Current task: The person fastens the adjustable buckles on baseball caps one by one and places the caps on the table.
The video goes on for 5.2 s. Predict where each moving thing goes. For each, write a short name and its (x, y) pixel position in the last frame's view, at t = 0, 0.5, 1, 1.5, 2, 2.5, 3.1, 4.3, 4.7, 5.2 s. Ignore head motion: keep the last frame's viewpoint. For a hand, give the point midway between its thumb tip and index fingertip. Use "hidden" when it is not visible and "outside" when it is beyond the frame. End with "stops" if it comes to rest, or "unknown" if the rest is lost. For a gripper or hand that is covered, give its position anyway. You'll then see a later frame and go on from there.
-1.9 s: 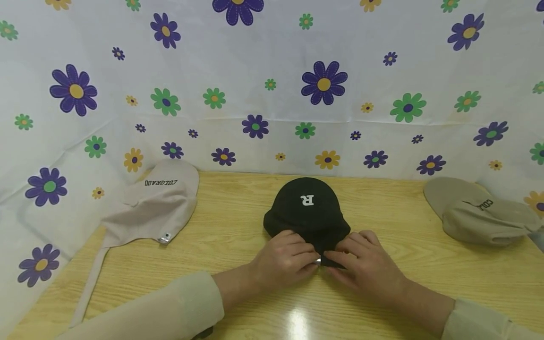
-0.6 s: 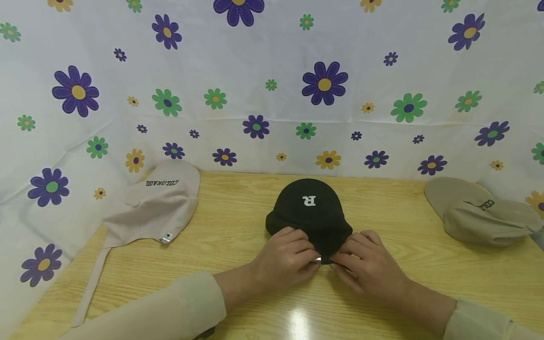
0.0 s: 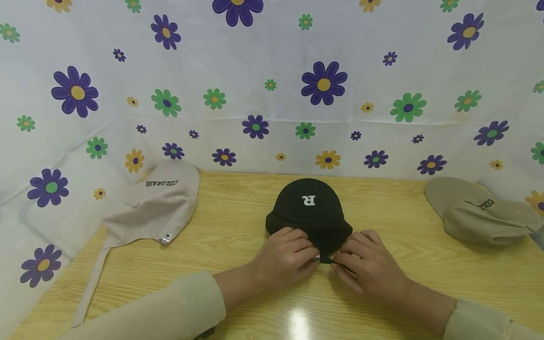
left hand: (304, 249) (306, 248) (303, 247) (301, 248) (301, 248) (307, 250) (315, 251) (310, 249) (307, 249) (316, 249)

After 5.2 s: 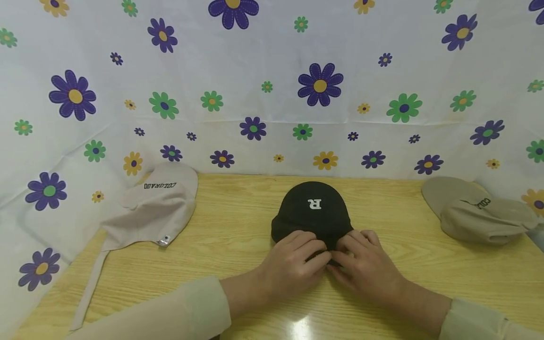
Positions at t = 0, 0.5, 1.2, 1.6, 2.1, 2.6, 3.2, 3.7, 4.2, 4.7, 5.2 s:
black baseball cap with white R: (312, 217) (315, 214) (314, 213) (318, 212) (327, 212) (337, 211) (354, 211) (373, 210) (389, 208) (394, 207) (396, 207)
left hand: (314, 250) (306, 235) (306, 243) (309, 244) (308, 240) (311, 241) (310, 242) (310, 243) (309, 243) (309, 244) (276, 241)
right hand: (315, 256) (316, 255) (316, 246) (317, 247) (324, 243) (328, 240) (344, 240) (360, 237) (377, 236) (384, 231) (378, 232)

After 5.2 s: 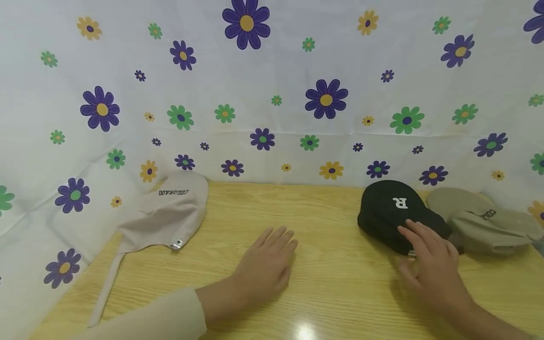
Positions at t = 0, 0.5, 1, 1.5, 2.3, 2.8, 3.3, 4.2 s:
pale pink COLORADO baseball cap: (167, 214) (167, 214) (170, 212) (169, 212) (178, 214) (187, 215) (194, 215) (209, 215)
left hand: (284, 247) (226, 232) (199, 231) (190, 237) (206, 236) (213, 236) (220, 239) (231, 240)
right hand: (384, 240) (356, 242) (344, 247) (337, 252) (333, 256) (322, 255) (317, 256) (308, 254)

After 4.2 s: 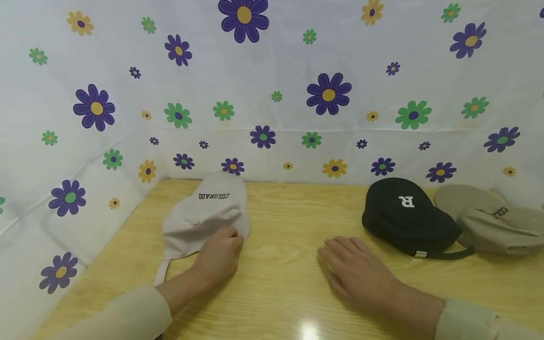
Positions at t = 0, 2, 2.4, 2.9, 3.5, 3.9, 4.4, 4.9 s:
pale pink COLORADO baseball cap: (208, 216) (244, 222) (263, 223) (274, 227) (274, 229) (275, 228) (277, 229) (280, 230)
left hand: (232, 241) (268, 254) (289, 259) (287, 260) (244, 262) (237, 274) (261, 300) (292, 293)
right hand: (312, 256) (300, 258) (299, 258) (300, 256) (287, 269) (285, 271) (289, 264) (294, 263)

